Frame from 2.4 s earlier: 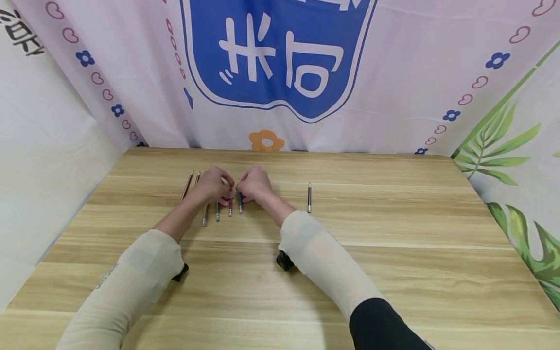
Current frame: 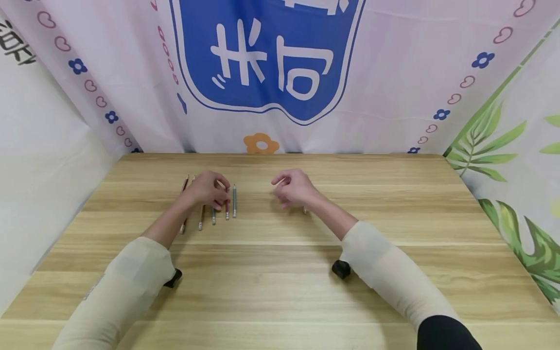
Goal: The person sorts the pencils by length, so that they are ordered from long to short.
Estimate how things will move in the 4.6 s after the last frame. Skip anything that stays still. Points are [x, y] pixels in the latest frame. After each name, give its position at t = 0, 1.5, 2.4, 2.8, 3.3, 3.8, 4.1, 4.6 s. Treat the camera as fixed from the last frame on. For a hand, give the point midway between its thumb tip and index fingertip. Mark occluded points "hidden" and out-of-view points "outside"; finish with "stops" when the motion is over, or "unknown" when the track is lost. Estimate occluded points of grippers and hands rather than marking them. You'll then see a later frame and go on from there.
short dark navy pencil: hidden [304, 200] [308, 200] [308, 200] [306, 199] [300, 198] [297, 197] [291, 197]
left hand: [223, 193] [247, 190] [276, 192] [283, 190] [284, 189] [283, 187] [281, 185] [273, 183]
right hand: [266, 189] [296, 188] [296, 192] [296, 191] [294, 189] [290, 187] [287, 187] [281, 186]

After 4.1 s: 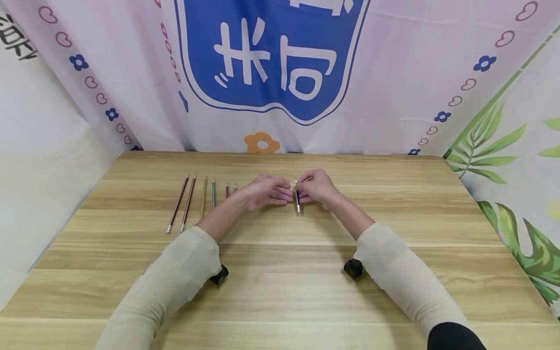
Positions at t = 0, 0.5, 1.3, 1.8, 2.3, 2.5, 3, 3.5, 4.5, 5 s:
short dark navy pencil: [297, 197] [292, 197] [281, 195] [275, 195] [268, 195] [267, 195] [262, 195] [257, 195] [244, 196] [242, 198]
left hand: [282, 185] [274, 183] [262, 182] [256, 181] [250, 180] [248, 179] [243, 179] [237, 178] [221, 177] [215, 176]
right hand: [288, 187] [282, 186] [271, 184] [265, 184] [259, 184] [257, 183] [253, 184] [247, 183] [236, 184] [234, 187]

